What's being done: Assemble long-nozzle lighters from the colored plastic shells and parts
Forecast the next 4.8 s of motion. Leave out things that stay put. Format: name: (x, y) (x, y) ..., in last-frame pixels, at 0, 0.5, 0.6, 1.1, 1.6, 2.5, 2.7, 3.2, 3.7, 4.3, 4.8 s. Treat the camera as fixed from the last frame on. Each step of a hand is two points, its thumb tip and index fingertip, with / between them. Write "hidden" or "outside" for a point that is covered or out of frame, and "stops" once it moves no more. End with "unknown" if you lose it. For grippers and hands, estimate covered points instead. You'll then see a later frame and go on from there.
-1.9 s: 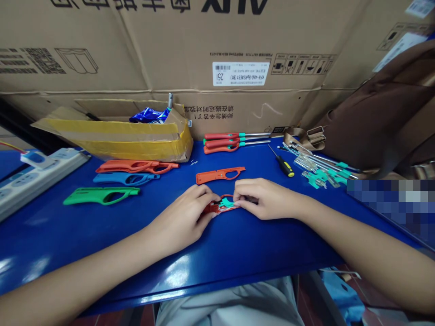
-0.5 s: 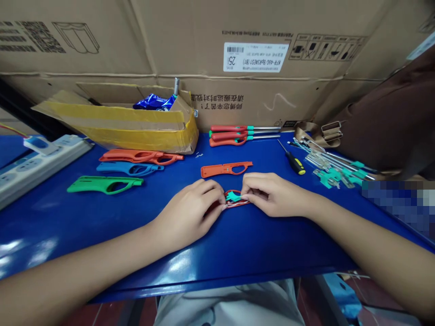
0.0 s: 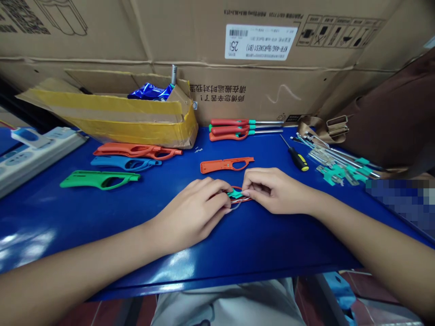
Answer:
open orange lighter shell with green trigger and metal nozzle: (232, 197) (227, 198) (227, 197) stops
left hand: (228, 208)/(230, 210) (224, 200)/(227, 197) (222, 198)/(227, 194) (221, 195)/(228, 196) (220, 195)/(228, 194) (221, 206)/(229, 197) (222, 205)/(230, 197) (225, 206)/(230, 196) (226, 206)/(231, 196) (224, 206)/(229, 199) (225, 205)/(231, 203)
right hand: (246, 192)/(249, 198) (244, 197)/(245, 201) (244, 198)/(246, 202) (244, 199)/(242, 204) (242, 197)/(240, 204) (245, 203)/(245, 209) (243, 204)/(241, 207) (236, 204)/(237, 201) stops

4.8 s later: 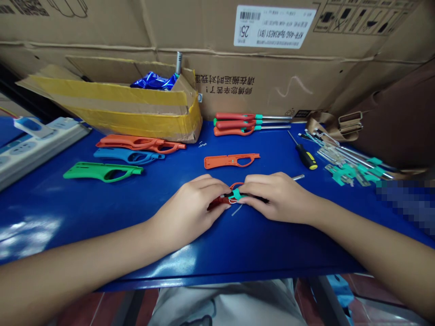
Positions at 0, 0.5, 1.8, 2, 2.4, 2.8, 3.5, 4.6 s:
open orange lighter shell with green trigger and metal nozzle: (228, 197) (229, 197) (235, 190) stops
left hand: (228, 202)/(235, 200) (228, 202)/(238, 189) (229, 198)/(237, 190) (228, 198)/(237, 189) (228, 199)/(233, 197) (229, 199)/(236, 198) (228, 200)/(236, 197) (226, 200)/(231, 196)
right hand: (241, 200)/(240, 198) (240, 199)/(241, 197) (253, 190)/(253, 188) (254, 191)/(254, 188) (255, 191)/(250, 188) (256, 193)/(256, 193) (257, 194)/(257, 194) (248, 192)/(246, 192)

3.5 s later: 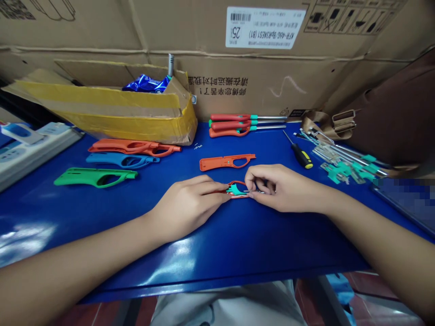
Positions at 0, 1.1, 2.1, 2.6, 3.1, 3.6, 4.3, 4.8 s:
left hand: (224, 202)/(233, 199) (222, 202)/(227, 198) (219, 200)/(222, 198) (220, 200)/(221, 197) (221, 201)/(229, 196) (221, 201)/(232, 196) (223, 198)/(235, 200) (234, 198)/(235, 195)
right hand: (254, 195)/(254, 195) (244, 193)/(242, 194) (249, 191)/(253, 189) (255, 190)/(255, 190) (255, 191)/(254, 193) stops

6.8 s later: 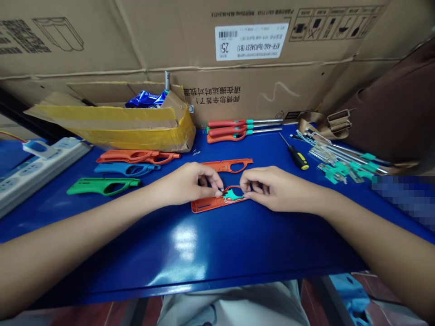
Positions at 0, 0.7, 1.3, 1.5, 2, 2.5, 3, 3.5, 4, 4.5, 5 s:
open orange lighter shell with green trigger and metal nozzle: (226, 198) (228, 197) (229, 190) (228, 189) (228, 189) (233, 194) (225, 199) stops
small clear gas tank: hidden hidden hidden hidden hidden (277, 148) (225, 191) (220, 191) (216, 192) (216, 196) (215, 193)
left hand: (222, 195)/(223, 191) (217, 202)/(226, 191) (218, 196)/(226, 185) (218, 196)/(225, 184) (215, 195)/(221, 184) (222, 202)/(227, 186) (222, 196)/(227, 182) (222, 196)/(229, 190) (220, 196)/(226, 190) stops
right hand: (250, 194)/(245, 196) (250, 199)/(229, 195) (323, 147)/(327, 151) (326, 143)/(331, 146) (325, 153)/(322, 147) (273, 153)/(270, 150) (234, 201)/(226, 191) (235, 195)/(231, 190) (247, 206)/(242, 198) (244, 202)/(241, 203) (235, 199)/(236, 196)

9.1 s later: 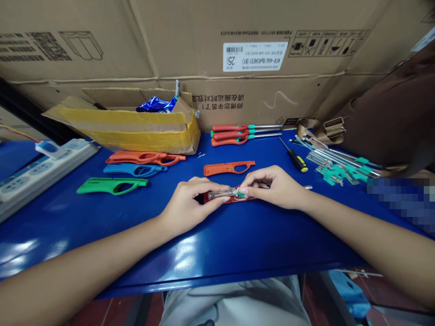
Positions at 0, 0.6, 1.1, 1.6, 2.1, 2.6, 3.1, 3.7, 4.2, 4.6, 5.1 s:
right hand: (239, 193)/(240, 196) (241, 191)/(240, 194) (240, 191)/(239, 195) (239, 192)/(239, 196) (242, 194)/(242, 195) (241, 195)/(241, 197) (243, 202)/(236, 193) (243, 202)/(237, 192) (243, 201)/(237, 192) (244, 202)/(236, 192) (248, 213)/(227, 198)

